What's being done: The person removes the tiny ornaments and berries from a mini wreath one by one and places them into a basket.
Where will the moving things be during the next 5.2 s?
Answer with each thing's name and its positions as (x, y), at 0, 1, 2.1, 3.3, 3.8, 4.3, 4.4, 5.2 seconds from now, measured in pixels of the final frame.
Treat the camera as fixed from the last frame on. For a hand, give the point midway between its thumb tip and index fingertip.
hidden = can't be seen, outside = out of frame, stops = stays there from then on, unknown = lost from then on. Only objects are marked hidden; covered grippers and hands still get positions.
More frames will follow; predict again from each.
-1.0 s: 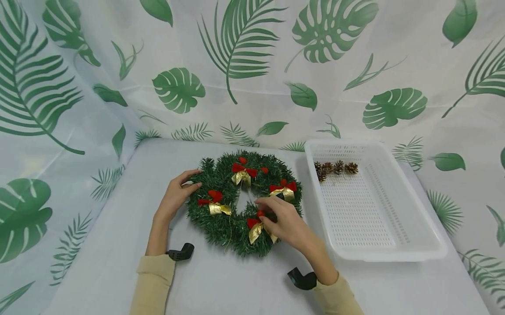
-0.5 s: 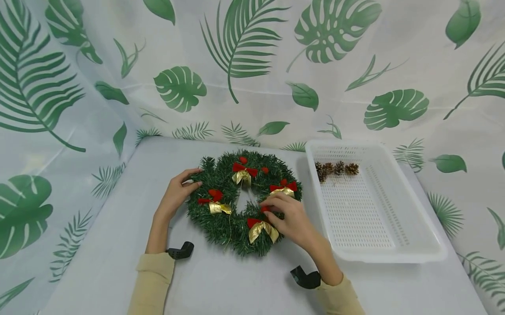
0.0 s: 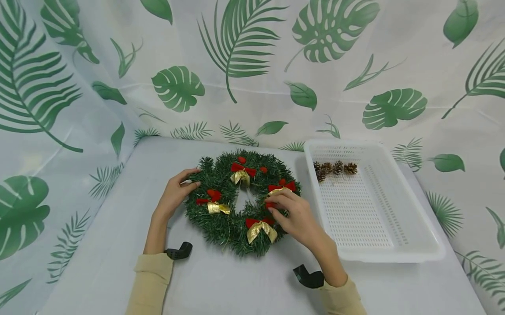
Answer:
small red berry ornament: (270, 205) (288, 198) (312, 192) (327, 185) (332, 183) stops
right hand: (276, 206) (293, 199) (317, 194) (333, 187) (337, 185) (339, 183) stops

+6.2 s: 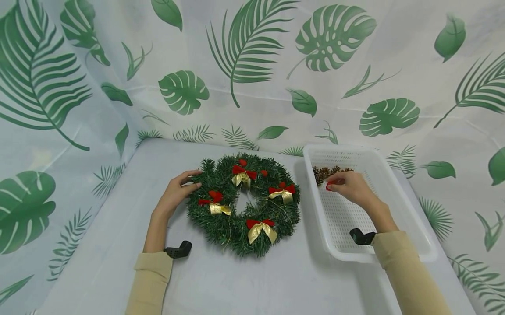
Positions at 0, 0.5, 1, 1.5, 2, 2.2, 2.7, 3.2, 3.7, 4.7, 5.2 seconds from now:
small red berry ornament: (329, 187) (325, 190) (322, 193) (322, 194) (322, 195) (322, 195) (321, 193) (322, 191) (322, 191) (322, 191) hidden
right hand: (335, 184) (331, 187) (327, 191) (327, 192) (327, 193) (329, 193) (332, 192) (332, 190) (333, 187) (323, 181) (310, 179)

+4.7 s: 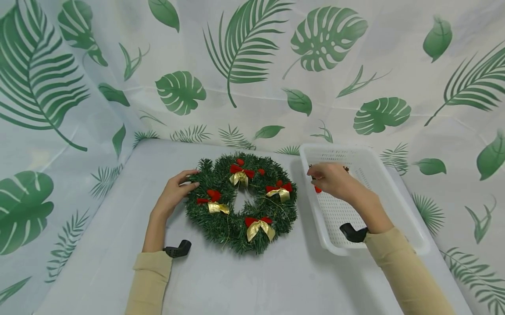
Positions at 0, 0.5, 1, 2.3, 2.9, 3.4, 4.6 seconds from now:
right hand: (319, 178) (307, 177) (298, 177) (286, 180) (284, 182) (284, 182) (289, 179)

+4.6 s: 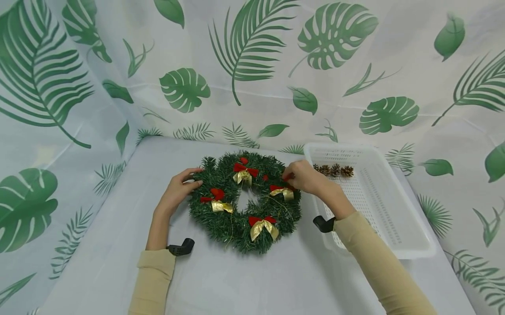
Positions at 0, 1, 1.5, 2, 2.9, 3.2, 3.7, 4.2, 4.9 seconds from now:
small red berry ornament: (290, 177) (295, 175) (301, 174) (306, 175) (309, 175) (309, 175) (313, 175) (316, 175) (324, 177)
right hand: (293, 179) (302, 176) (308, 176) (313, 176) (315, 177) (315, 177) (319, 177) (322, 177) (331, 178)

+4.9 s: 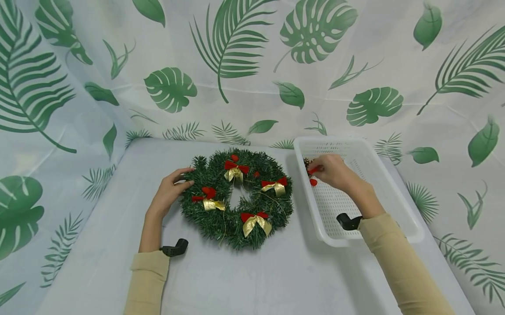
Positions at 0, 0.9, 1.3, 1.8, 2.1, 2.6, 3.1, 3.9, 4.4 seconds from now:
small red berry ornament: (313, 171) (320, 173) (321, 176) (321, 180) (320, 181) stops
right hand: (320, 171) (325, 174) (327, 176) (328, 180) (326, 181) (325, 182) (327, 181) (325, 173) (322, 172)

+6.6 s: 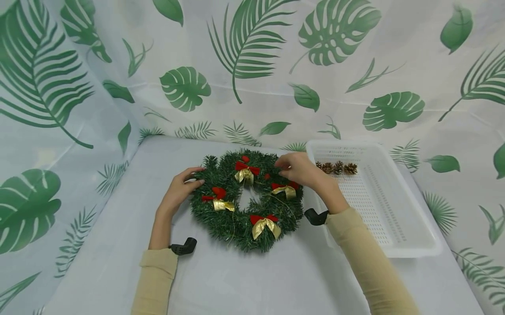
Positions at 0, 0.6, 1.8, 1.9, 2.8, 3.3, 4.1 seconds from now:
small red berry ornament: (267, 177) (267, 177) (268, 173) (268, 173) (268, 173) (270, 172) (276, 169)
right hand: (285, 170) (277, 174) (273, 176) (273, 177) (274, 175) (277, 174) (284, 171)

